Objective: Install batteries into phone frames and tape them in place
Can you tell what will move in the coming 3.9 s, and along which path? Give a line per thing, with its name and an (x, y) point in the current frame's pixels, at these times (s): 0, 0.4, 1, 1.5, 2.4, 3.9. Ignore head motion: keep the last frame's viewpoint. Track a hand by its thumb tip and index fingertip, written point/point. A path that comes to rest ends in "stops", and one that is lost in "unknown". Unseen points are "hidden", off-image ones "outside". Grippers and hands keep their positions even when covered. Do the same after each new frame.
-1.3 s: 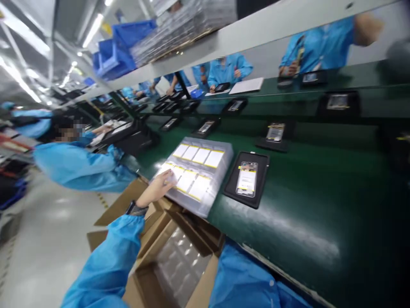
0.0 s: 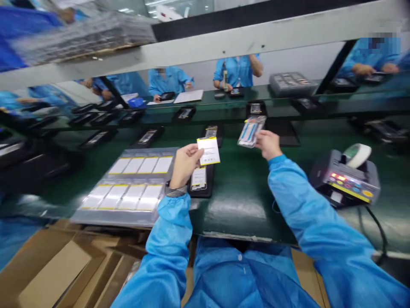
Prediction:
white battery with yellow edges: (208, 151) (244, 168) (246, 169) (247, 170) (247, 177) (248, 180)
open phone frame: hidden (245, 167) (247, 166) (248, 167) (247, 174) (247, 176)
left hand: (206, 150)/(204, 149) (244, 166)/(240, 164) (244, 167)/(238, 165) (246, 167)/(240, 168) (247, 168)/(245, 175) (249, 168)/(247, 176)

